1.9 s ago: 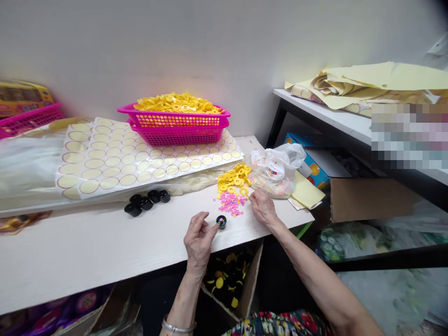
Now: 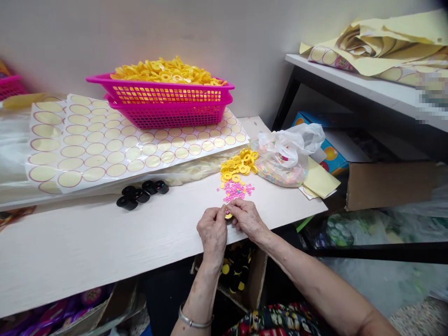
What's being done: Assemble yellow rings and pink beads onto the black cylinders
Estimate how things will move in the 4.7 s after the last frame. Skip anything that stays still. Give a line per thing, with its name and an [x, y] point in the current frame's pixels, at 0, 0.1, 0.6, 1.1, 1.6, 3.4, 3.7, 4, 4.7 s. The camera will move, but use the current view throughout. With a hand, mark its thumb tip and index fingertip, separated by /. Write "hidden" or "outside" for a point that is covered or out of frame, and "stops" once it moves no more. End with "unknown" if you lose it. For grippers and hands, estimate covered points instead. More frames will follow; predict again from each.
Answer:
black cylinder: [229, 218] [228, 214] [229, 217] [255, 246] hidden hidden hidden hidden hidden
black cylinder: [127, 203] [127, 203] [127, 203] [127, 203] [127, 203] [128, 205] [177, 220] [206, 215] [212, 212]
yellow ring cap: [229, 216] [228, 211] [229, 212] [256, 245] [268, 262] hidden hidden hidden hidden
left hand: [225, 204]/[226, 209] [225, 203]/[226, 208] [239, 221]/[232, 209] [257, 247]/[260, 237] [267, 265]/[273, 257] [138, 205]/[123, 207] [184, 222]/[174, 217] [212, 218]/[206, 211] [221, 214]/[214, 209]
right hand: [227, 204]/[227, 210] [228, 203]/[228, 209] [236, 203]/[232, 210] [259, 249]/[242, 233] [265, 280]/[250, 250] [248, 281]/[244, 278] [252, 202]/[250, 205] stops

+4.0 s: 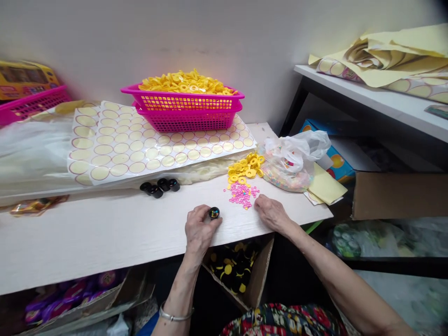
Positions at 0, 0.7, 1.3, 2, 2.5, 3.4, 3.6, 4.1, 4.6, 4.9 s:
black cylinder: [214, 214] [219, 211] [218, 213] [221, 212] [221, 211] [221, 211] [221, 212] [220, 212] [224, 211] [222, 215]
left hand: [218, 217]/[214, 210] [227, 214]/[221, 209] [224, 216]/[222, 212] [228, 215]/[223, 210] [227, 217]/[220, 207] [217, 221]/[216, 207] [217, 220]/[216, 208] [207, 214]/[206, 209] [221, 207]/[220, 206] [221, 206]/[219, 206]
right hand: [260, 206]/[256, 209] [258, 204]/[255, 206] [222, 210]/[222, 214] [240, 201]/[237, 202] [252, 206]/[250, 209] [250, 175]/[251, 174] [247, 175]/[249, 173] [223, 212]/[224, 210] [218, 215]/[219, 212] [220, 201]/[219, 209]

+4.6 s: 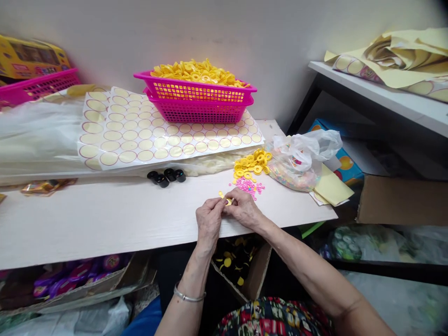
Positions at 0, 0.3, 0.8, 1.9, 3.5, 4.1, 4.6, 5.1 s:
black cylinder: [228, 204] [226, 208] [226, 209] [264, 260] hidden hidden hidden hidden
black cylinder: [163, 180] [163, 180] [163, 180] [163, 180] hidden [228, 203] stops
yellow ring cap: [229, 201] [227, 204] [227, 203] [268, 261] hidden hidden hidden hidden
left hand: [226, 200]/[226, 200] [226, 199]/[224, 199] [227, 197]/[226, 200] [277, 280]/[279, 257] unknown
right hand: [223, 208]/[224, 205] [227, 194]/[224, 202] [226, 195]/[227, 202] [275, 278]/[253, 257] [265, 190]/[262, 193] [263, 193]/[260, 196] [265, 197]/[263, 200] [265, 196]/[265, 198]

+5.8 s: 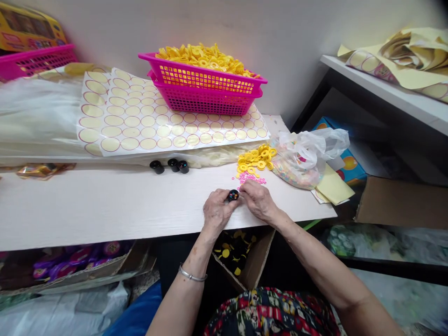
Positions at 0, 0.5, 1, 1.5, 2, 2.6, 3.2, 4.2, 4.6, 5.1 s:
yellow ring cap: hidden hidden hidden hidden [252, 162] [234, 192] [234, 195] stops
left hand: [239, 200]/[234, 197] [235, 200]/[234, 200] [238, 201]/[234, 197] [236, 202]/[232, 194] [229, 203]/[230, 192] [227, 190]/[226, 189] [235, 190]/[234, 190] [236, 187]/[237, 192] stops
right hand: [243, 192]/[241, 196] [233, 196]/[231, 197] [254, 177]/[252, 178] [250, 170]/[252, 169] [251, 166]/[251, 166] [234, 191]/[235, 189] [235, 188]/[234, 191] [238, 188]/[234, 192] [238, 188]/[234, 191] [236, 187]/[237, 192]

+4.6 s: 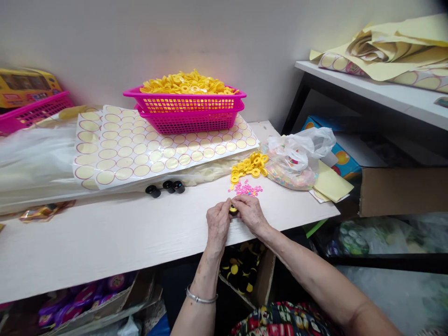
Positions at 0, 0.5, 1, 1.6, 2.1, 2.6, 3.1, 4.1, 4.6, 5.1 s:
black cylinder: [233, 213] [232, 213] [250, 232] [276, 252] [273, 259] [275, 266] [270, 272] hidden hidden hidden
yellow ring cap: [233, 209] [233, 211] [256, 235] [287, 268] [283, 269] [278, 270] [273, 276] [272, 290] [263, 288] hidden
left hand: [231, 200]/[235, 207] [231, 201]/[234, 204] [265, 242]/[260, 229] [293, 277]/[278, 245] [292, 281]/[278, 258] [288, 291]/[280, 253] [282, 289]/[280, 268] [283, 302]/[279, 299] [267, 301]/[269, 289] [183, 190]/[179, 196]
right hand: [233, 202]/[230, 206] [231, 201]/[234, 206] [259, 234]/[255, 229] [288, 274]/[279, 248] [275, 272]/[269, 260] [285, 279]/[273, 253] [301, 288]/[273, 259] [274, 303]/[261, 289] [260, 307]/[252, 285] [243, 275]/[233, 257]

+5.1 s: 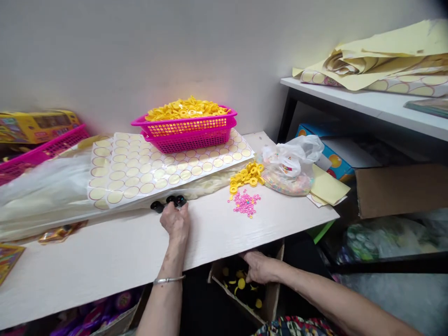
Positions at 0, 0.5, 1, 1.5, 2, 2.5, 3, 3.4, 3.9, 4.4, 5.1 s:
black cylinder: [181, 202] [185, 201] [235, 223] [236, 222] [235, 223] [232, 225] [235, 222] [235, 224] [234, 223] [236, 222] [236, 227]
yellow ring cap: hidden hidden hidden hidden hidden hidden hidden [253, 186] [235, 221] [236, 218] [236, 223]
left hand: [186, 203]/[182, 208] [190, 201]/[186, 206] [238, 226]/[232, 217] [240, 226]/[233, 216] [241, 227]/[239, 220] [238, 227]/[238, 223] [241, 227]/[236, 220] [242, 228]/[236, 220] [221, 225]/[223, 220] [233, 219]/[232, 220] [234, 214]/[234, 221]
right hand: [247, 286]/[237, 268] [257, 213]/[256, 215] [260, 216]/[259, 220] [262, 210]/[261, 214] [238, 218]/[238, 224] [237, 224]/[234, 227] [252, 186]/[250, 183] [249, 190]/[249, 184] [234, 227]/[231, 216] [232, 223]/[232, 216] [235, 215]/[235, 221]

